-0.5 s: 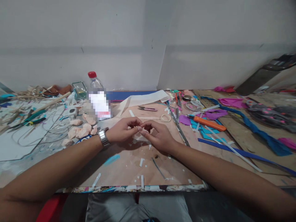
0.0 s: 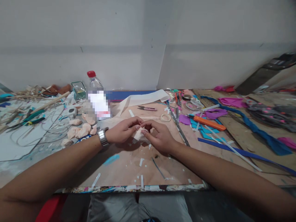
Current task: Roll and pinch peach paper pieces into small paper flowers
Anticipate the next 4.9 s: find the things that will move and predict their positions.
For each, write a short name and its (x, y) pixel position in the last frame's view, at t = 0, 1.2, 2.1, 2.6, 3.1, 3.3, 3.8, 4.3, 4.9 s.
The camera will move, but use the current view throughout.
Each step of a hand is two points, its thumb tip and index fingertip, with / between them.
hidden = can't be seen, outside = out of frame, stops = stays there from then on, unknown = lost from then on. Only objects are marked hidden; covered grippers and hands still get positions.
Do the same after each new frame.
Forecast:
folded peach paper piece: (139, 134) (137, 135) (137, 137) (135, 140) (136, 139) (136, 138) (137, 136) stops
left hand: (141, 126)/(144, 127) (141, 126)/(143, 129) (142, 129)/(143, 133) (141, 132)/(141, 136) (141, 132)/(140, 136) (141, 130)/(142, 134) (142, 131)/(144, 128) (142, 131)/(144, 128) (141, 133)/(140, 134)
right hand: (142, 131)/(141, 128) (144, 133)/(141, 132) (141, 137)/(141, 136) (140, 140)/(141, 139) (140, 140)/(141, 139) (140, 139)/(140, 138) (141, 135)/(138, 128) (141, 136)/(137, 129) (141, 138)/(137, 132)

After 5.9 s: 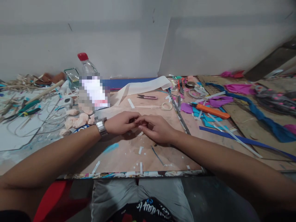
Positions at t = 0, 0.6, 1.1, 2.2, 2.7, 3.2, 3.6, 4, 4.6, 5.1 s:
right hand: (140, 127)/(135, 124) (140, 128)/(135, 126) (140, 127)/(138, 127) (138, 129)/(135, 129) (138, 131)/(137, 134) (137, 132)/(137, 134) (138, 133)/(137, 134) (138, 133)/(137, 134) (138, 134)/(138, 136) (137, 134)/(141, 137)

